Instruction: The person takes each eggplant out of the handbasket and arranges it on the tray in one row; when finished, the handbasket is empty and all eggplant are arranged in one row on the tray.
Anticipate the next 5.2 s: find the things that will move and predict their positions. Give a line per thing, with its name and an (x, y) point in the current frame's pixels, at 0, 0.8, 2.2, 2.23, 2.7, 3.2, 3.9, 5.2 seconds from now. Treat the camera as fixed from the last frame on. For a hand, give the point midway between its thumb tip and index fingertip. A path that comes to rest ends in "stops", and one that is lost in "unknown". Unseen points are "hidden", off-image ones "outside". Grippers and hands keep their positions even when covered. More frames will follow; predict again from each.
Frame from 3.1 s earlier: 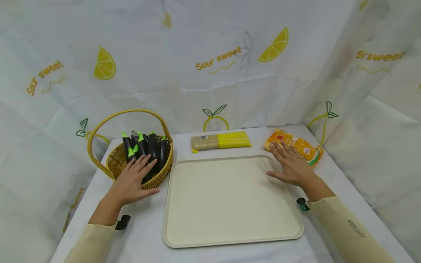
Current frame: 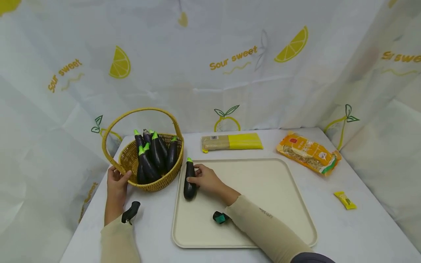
dark eggplant with green stem: (149, 167) (148, 167) (206, 175) (206, 177) (205, 183) hidden hidden (202, 180)
dark eggplant with green stem: (158, 152) (158, 152) (158, 152) (158, 152) (158, 152) (160, 156) (157, 149) (213, 183)
right hand: (195, 173) (151, 157) (209, 159) (209, 161) (209, 164) (161, 144) (165, 137) (217, 165)

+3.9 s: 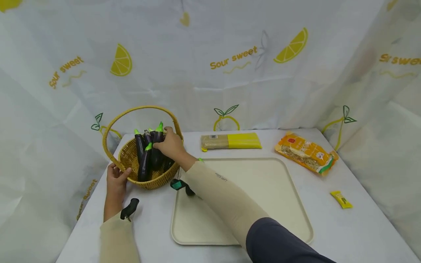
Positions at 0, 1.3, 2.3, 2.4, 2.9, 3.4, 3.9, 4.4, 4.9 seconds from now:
dark eggplant with green stem: (158, 146) (212, 180) stops
dark eggplant with green stem: (145, 164) (145, 164) (146, 162) (148, 159) (169, 159) (167, 160) (159, 150) (204, 148) (228, 174)
right hand: (164, 135) (215, 164) (153, 150) (155, 147) (186, 142) (166, 144) (166, 135) (209, 135) (232, 159)

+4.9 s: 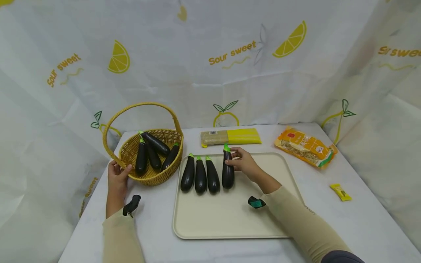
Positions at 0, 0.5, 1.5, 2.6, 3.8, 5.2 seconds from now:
dark eggplant with green stem: (170, 157) (170, 157) (169, 159) (210, 147) (237, 176) (237, 173)
right hand: (232, 155) (226, 162) (169, 148) (205, 133) (236, 154) (164, 141)

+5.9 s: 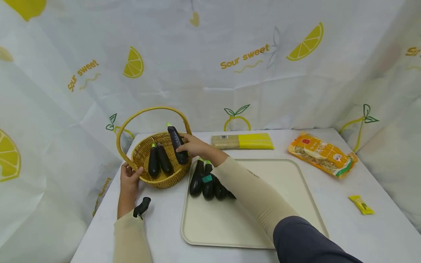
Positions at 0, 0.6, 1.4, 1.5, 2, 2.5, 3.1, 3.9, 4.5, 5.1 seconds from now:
dark eggplant with green stem: (178, 145) (232, 153) (257, 181) (257, 182) (251, 179) stops
dark eggplant with grayish stem: (164, 159) (164, 159) (164, 159) (164, 159) (164, 159) (166, 160) (167, 162) (166, 165) (156, 171) (169, 146)
right hand: (182, 141) (236, 151) (258, 177) (258, 176) (232, 158) (168, 152) (168, 156) (171, 150) (162, 172) (172, 141)

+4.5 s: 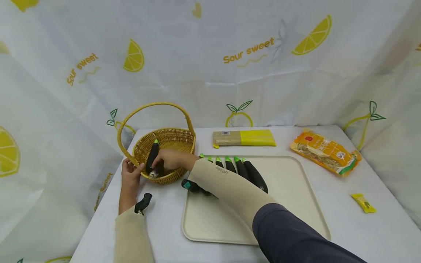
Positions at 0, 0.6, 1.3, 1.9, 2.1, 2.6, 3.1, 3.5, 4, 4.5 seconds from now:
dark eggplant with grayish stem: (158, 168) (171, 143) (251, 151) (269, 181) stops
dark eggplant with green stem: (153, 156) (153, 156) (153, 156) (153, 156) (153, 156) (153, 156) (156, 159) (159, 163) (180, 148) (245, 153)
right hand: (163, 169) (173, 138) (253, 142) (271, 168) (271, 166) (203, 145) (162, 148) (160, 161) (182, 144) (249, 151)

